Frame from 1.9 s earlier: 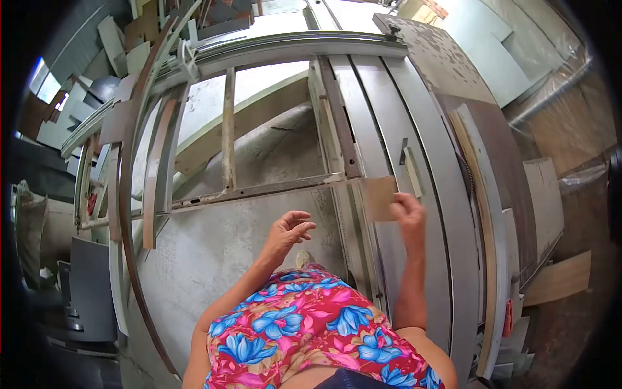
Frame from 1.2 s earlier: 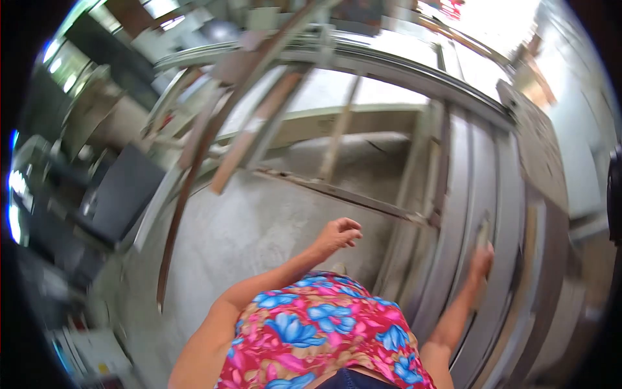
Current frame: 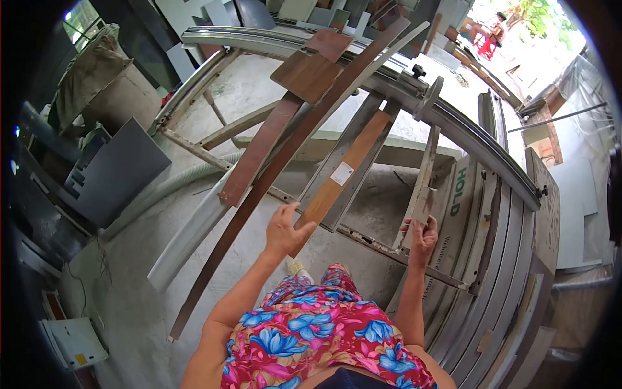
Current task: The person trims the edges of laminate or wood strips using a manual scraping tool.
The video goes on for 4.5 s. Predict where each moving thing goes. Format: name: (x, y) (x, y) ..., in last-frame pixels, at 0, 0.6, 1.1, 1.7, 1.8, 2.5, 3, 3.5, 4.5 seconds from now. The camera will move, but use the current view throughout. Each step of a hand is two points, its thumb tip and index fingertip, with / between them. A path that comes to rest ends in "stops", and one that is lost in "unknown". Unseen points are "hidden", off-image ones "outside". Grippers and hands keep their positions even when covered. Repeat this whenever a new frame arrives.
wooden scraper with dark blade: (421, 211) (394, 175) (352, 203) (322, 273) (315, 293) (340, 204) (353, 164) (312, 312) (350, 218)
green-edged wood strip with white label: (341, 176) (339, 173) (324, 212) (297, 269) (296, 273) (293, 280) (302, 278) (301, 302) (298, 298)
left hand: (311, 226)/(296, 205) (312, 234)/(297, 217) (292, 284)/(285, 272) (274, 341)/(277, 334) (276, 343)/(275, 334) (281, 351)/(276, 346) (294, 355)/(288, 353) (281, 364)/(263, 362) (270, 360)/(256, 357)
right hand: (417, 220)/(420, 215) (395, 177)/(394, 172) (358, 213)/(353, 199) (330, 283)/(321, 267) (325, 299)/(313, 284) (348, 213)/(337, 198) (362, 176)/(354, 158) (330, 313)/(310, 308) (355, 238)/(348, 211)

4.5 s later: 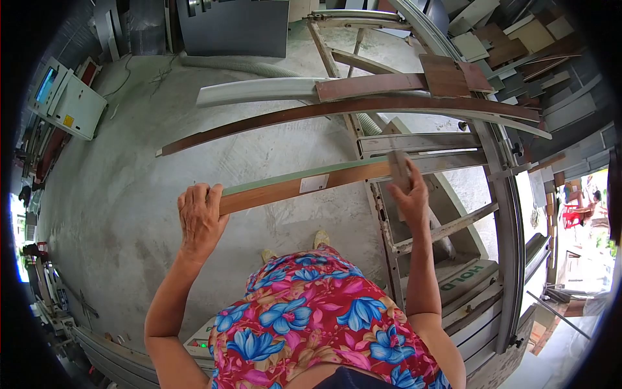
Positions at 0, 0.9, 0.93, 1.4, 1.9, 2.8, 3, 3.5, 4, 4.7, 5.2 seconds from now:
wooden scraper with dark blade: (399, 171) (319, 218) (322, 209) (395, 163) (378, 169) (304, 225) (311, 218) (339, 212) (352, 178) (337, 179) (321, 195)
green-edged wood strip with white label: (306, 183) (305, 190) (306, 190) (308, 191) (307, 192) (288, 196) (292, 203) (311, 210) (302, 200) (294, 188) (292, 188)
left hand: (223, 209)/(220, 186) (237, 231)/(231, 227) (237, 231)/(231, 228) (237, 230)/(234, 239) (238, 231)/(236, 241) (234, 228)/(249, 223) (243, 239)/(256, 232) (253, 255)/(273, 250) (237, 245)/(261, 242) (226, 221)/(251, 224) (228, 220)/(251, 222)
right hand: (391, 186)/(405, 162) (330, 225)/(326, 204) (336, 219)/(332, 199) (396, 172)/(400, 151) (383, 181)/(384, 158) (317, 233)/(306, 213) (323, 225)/(313, 203) (355, 217)/(345, 198) (360, 189)/(355, 168) (335, 188)/(334, 162) (324, 203)/(319, 179)

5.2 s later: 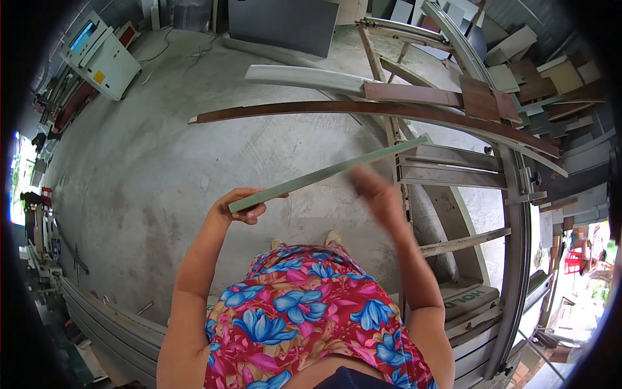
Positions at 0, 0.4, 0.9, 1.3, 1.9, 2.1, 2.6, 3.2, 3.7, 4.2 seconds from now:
wooden scraper with dark blade: (358, 183) (301, 221) (415, 176) (391, 192) (436, 177) (402, 166) (342, 176) (366, 207) (462, 176) (385, 166)
green-edged wood strip with white label: (331, 170) (328, 170) (325, 179) (336, 175) (331, 173) (327, 173) (334, 171) (348, 176) (330, 171) (331, 168)
left hand: (261, 189)/(283, 197) (258, 187)/(279, 196) (258, 207)/(268, 189) (255, 203)/(263, 182) (248, 202)/(239, 193) (248, 199)/(242, 190) (264, 196)/(265, 183) (273, 197)/(276, 182) (243, 195)/(243, 180) (243, 191)/(245, 176)
right hand: (359, 192)/(359, 167) (326, 217)/(320, 196) (416, 167)/(414, 156) (391, 178)/(385, 167) (438, 164)/(437, 158) (404, 170)/(406, 150) (350, 189)/(344, 160) (365, 192)/(359, 179) (465, 163)/(462, 163) (396, 173)/(390, 154)

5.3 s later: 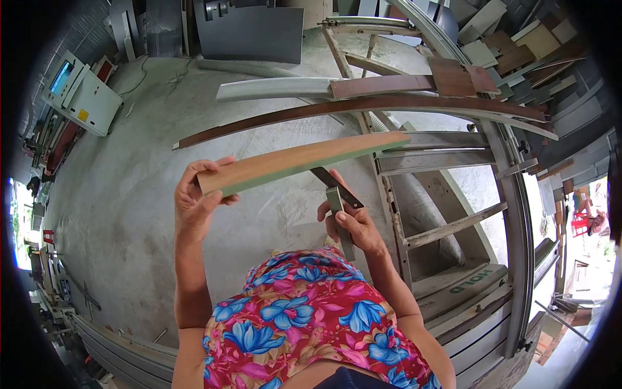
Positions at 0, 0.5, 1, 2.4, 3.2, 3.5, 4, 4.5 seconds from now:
wooden scraper with dark blade: (339, 214) (351, 174) (371, 136) (288, 149) (313, 169) (316, 168) (320, 170) (307, 169)
green-edged wood strip with white label: (306, 158) (298, 142) (291, 111) (284, 125) (289, 130) stops
left hand: (219, 191)/(216, 166) (181, 163)/(191, 160) (197, 95)/(200, 105) (200, 126)/(208, 132) (203, 134)/(211, 139) (202, 135)/(211, 140) (203, 139)/(210, 143) (203, 143)/(214, 148)
right hand: (337, 215)/(334, 174) (349, 161)/(351, 135) (373, 110)/(365, 117) (284, 163)/(296, 125) (314, 168)/(314, 140) (310, 171)/(317, 150) (312, 170)/(309, 164) (304, 159)/(304, 137)

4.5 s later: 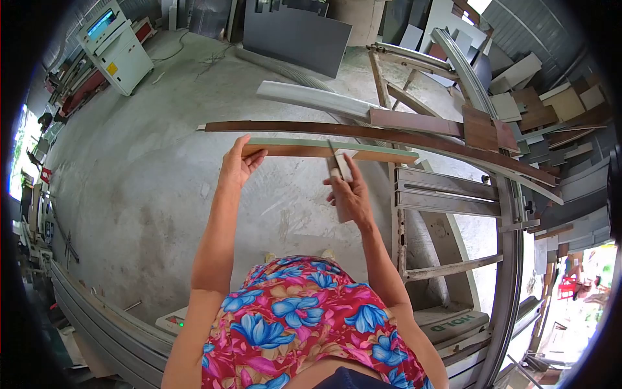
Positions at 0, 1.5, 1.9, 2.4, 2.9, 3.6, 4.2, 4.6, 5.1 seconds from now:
wooden scraper with dark blade: (340, 186) (300, 175) (368, 150) (440, 270) (406, 385) outside (399, 374) (396, 366) (409, 315)
green-edged wood strip with white label: (330, 150) (327, 153) (296, 145) (457, 205) (436, 346) (421, 370) (408, 370) (411, 367) (427, 314)
left hand: (247, 135)/(253, 142) (252, 145)/(258, 154) (204, 143)/(214, 147) (308, 107)/(330, 121) (445, 287)/(443, 289) (429, 324)/(424, 326) (395, 335)/(386, 342) (379, 325)/(371, 337) (380, 260)/(375, 277)
right hand: (340, 177)/(344, 156) (296, 178)/(299, 146) (364, 159)/(377, 138) (434, 280)/(454, 252) outside/(423, 384) outside (405, 378)/(411, 374) (401, 369)/(409, 366) (415, 314)/(426, 309)

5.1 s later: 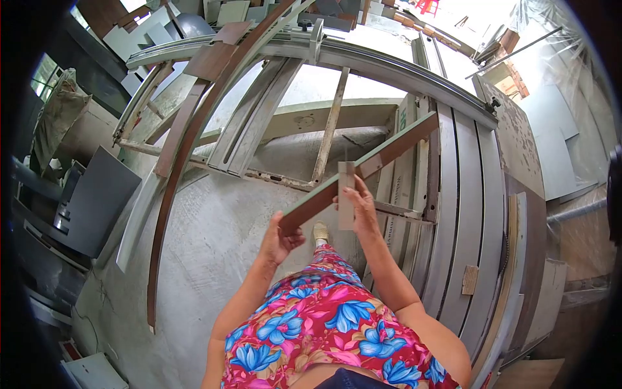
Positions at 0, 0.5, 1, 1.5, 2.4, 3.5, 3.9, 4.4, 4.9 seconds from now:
wooden scraper with dark blade: (346, 194) (297, 171) (290, 143) (263, 138) (281, 121) (221, 105) (220, 99) (217, 102) (194, 98)
green-edged wood strip with white label: (361, 169) (313, 143) (287, 125) (261, 123) (256, 115) stops
long dark brown laminate strip: (197, 126) (197, 126) (197, 126) (197, 126) (197, 126) (198, 128) (211, 131) (206, 129) (168, 163)
left hand: (276, 212)/(296, 220) (248, 210)/(269, 209) (267, 194)/(293, 190) (227, 183)/(254, 183) (186, 193)/(182, 204) (166, 169)/(156, 165) (173, 209)/(162, 206) (169, 210)/(157, 210) (143, 230)/(128, 229)
right hand: (345, 189)/(348, 174) (293, 169)/(290, 156) (284, 140)/(277, 135) (256, 134)/(252, 130) (279, 116)/(271, 116) (220, 97)/(220, 98) (217, 90)/(218, 91) (214, 92)/(214, 94) (193, 87)/(190, 93)

